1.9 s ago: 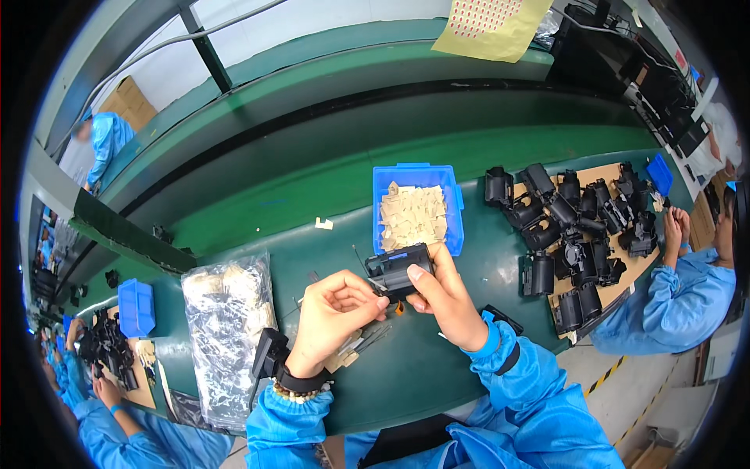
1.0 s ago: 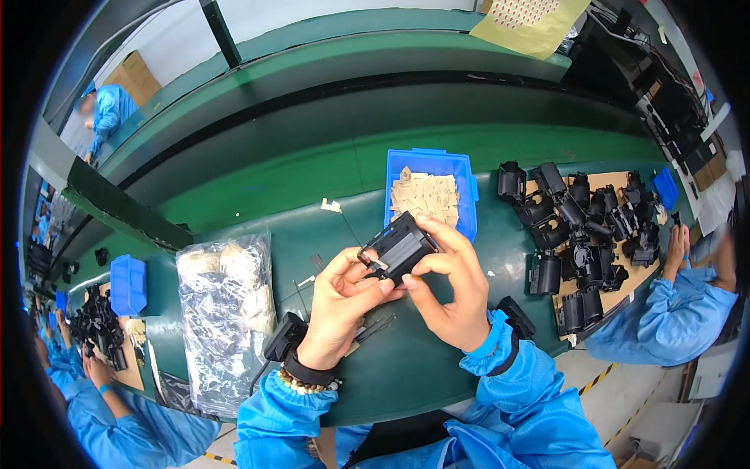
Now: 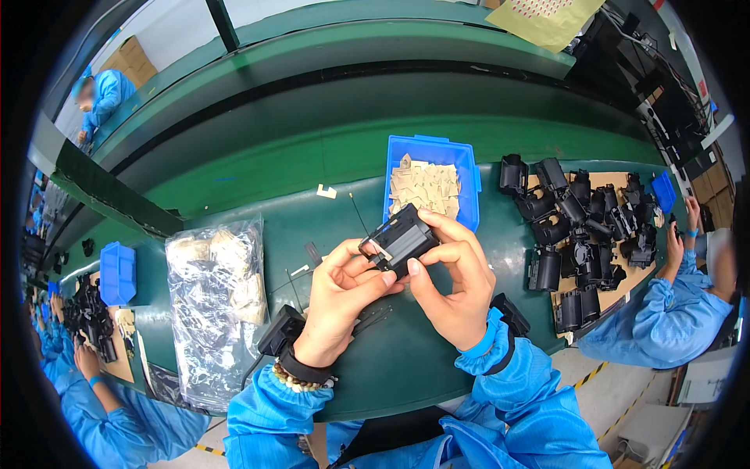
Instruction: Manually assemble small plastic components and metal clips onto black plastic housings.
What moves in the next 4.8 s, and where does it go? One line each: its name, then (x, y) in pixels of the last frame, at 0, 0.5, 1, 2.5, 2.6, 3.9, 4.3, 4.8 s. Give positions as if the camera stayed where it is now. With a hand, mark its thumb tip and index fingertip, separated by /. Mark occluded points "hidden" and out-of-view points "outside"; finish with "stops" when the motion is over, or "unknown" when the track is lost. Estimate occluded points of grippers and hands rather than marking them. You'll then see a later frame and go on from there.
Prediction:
black plastic housing with clip: (401, 242) (401, 241) hidden (400, 243) (400, 242) (398, 240) (390, 242) (385, 242)

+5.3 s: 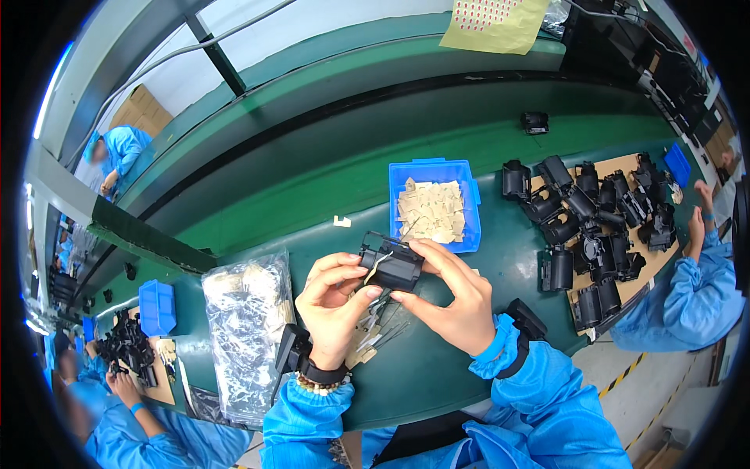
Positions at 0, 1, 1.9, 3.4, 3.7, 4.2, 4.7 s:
black plastic housing with clip: (391, 264) (390, 264) (430, 247) (456, 243) (411, 257) (399, 265) (405, 258)
left hand: (378, 287)/(363, 272) (379, 289)/(364, 278) (386, 265)/(375, 262) (372, 250)/(361, 225) (377, 278)/(366, 235) (375, 276)/(364, 254) (380, 275)/(369, 247)
right hand: (401, 293)/(416, 243) (400, 294)/(416, 246) (419, 276)/(437, 231) (427, 272)/(450, 223) (414, 287)/(428, 237) (413, 292)/(418, 247) (418, 282)/(426, 234)

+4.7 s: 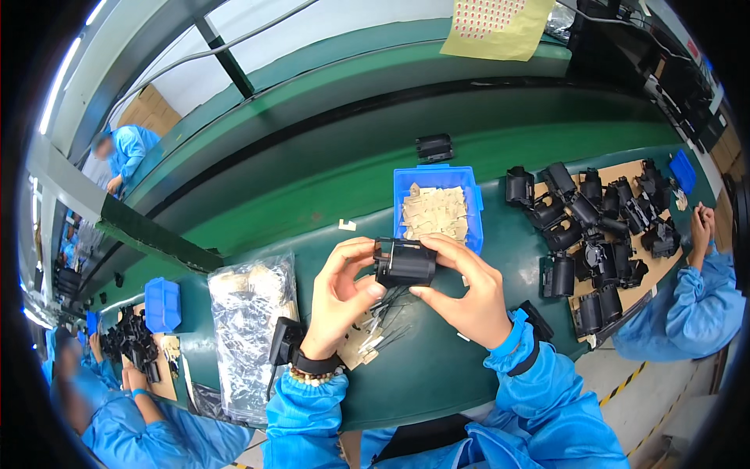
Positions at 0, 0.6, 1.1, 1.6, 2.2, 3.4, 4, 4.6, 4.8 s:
black plastic housing with clip: (404, 263) (419, 279) (423, 281) (419, 292) (265, 186) (222, 241) stops
left hand: (382, 278)/(372, 251) (402, 304)/(391, 267) (404, 307)/(393, 272) (421, 302)/(415, 263) (273, 194)/(253, 184) (405, 295)/(396, 273) (432, 374)/(405, 354) (508, 433)/(505, 412) (513, 436)/(507, 417)
right hand: (420, 286)/(428, 239) (421, 294)/(415, 259) (421, 296)/(415, 264) (435, 291)/(431, 262) (445, 260)/(446, 238) (415, 294)/(411, 286) (451, 383)/(449, 368) (516, 438)/(525, 428) (519, 443)/(526, 430)

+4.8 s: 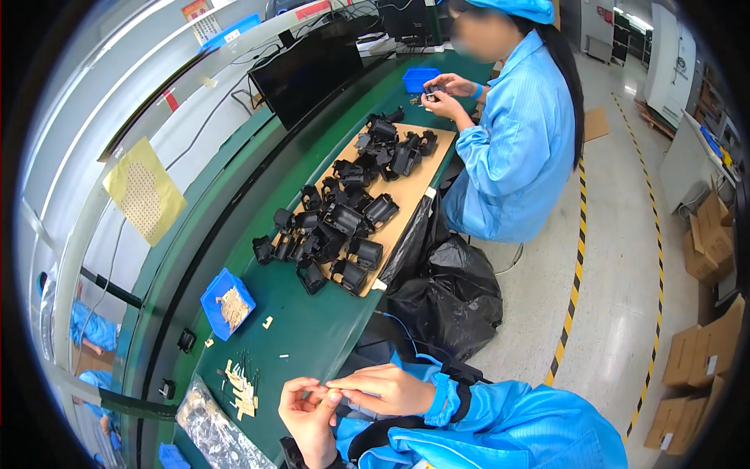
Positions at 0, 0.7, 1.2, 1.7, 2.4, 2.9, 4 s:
left hand: (339, 393)/(313, 382) (338, 383)/(324, 380) (312, 397)/(302, 396) (271, 428)/(264, 424) (269, 422)/(263, 419) (268, 420)/(265, 421) (308, 452)/(310, 445)
right hand: (349, 396)/(334, 383) (347, 383)/(337, 376) (408, 321)/(404, 319) (407, 297)/(399, 295) (369, 383)/(380, 384) (276, 417)/(286, 427) (312, 445)/(315, 437)

